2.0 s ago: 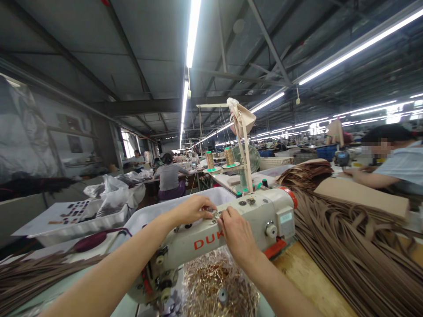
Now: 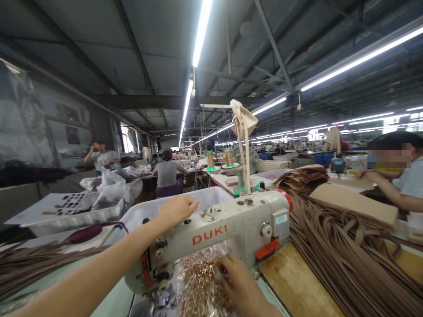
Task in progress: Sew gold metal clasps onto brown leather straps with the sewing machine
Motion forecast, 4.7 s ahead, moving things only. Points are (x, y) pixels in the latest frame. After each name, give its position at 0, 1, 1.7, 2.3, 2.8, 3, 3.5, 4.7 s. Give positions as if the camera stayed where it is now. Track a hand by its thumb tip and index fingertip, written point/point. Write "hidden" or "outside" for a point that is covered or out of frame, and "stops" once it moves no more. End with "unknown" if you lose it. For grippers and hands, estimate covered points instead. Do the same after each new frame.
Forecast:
metal thread snips: hidden hidden hidden (195, 196) (212, 192) (206, 195) (195, 197) (197, 199)
left hand: (198, 203)/(188, 216) (196, 206)/(188, 211) (194, 216)/(206, 214) (195, 218)/(206, 215) (195, 219)/(206, 216) stops
right hand: (223, 277)/(218, 268) (213, 211)/(203, 209) (214, 204)/(213, 204) (211, 208)/(210, 206) (213, 208)/(213, 205) (211, 211)/(211, 206) stops

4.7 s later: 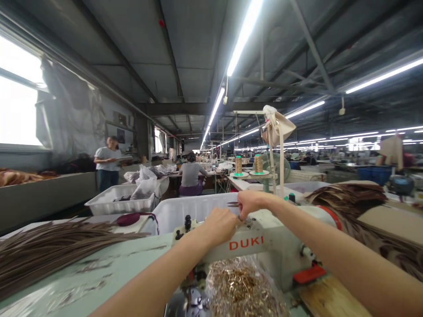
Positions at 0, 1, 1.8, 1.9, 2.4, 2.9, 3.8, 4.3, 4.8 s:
metal thread snips: (234, 204) (249, 201) (252, 204) (248, 202) (261, 206) (251, 234) outside outside outside
left hand: (233, 225)/(242, 226) (233, 226)/(246, 225) (233, 228)/(246, 224) (234, 228)/(248, 225) (234, 224)/(236, 230) (234, 224)/(236, 229) outside/(180, 312) unknown
right hand: (248, 220)/(248, 214) (253, 216)/(253, 215) (256, 221)/(255, 219) (255, 217)/(252, 215) (265, 212)/(265, 211) (260, 222)/(261, 222) outside unknown

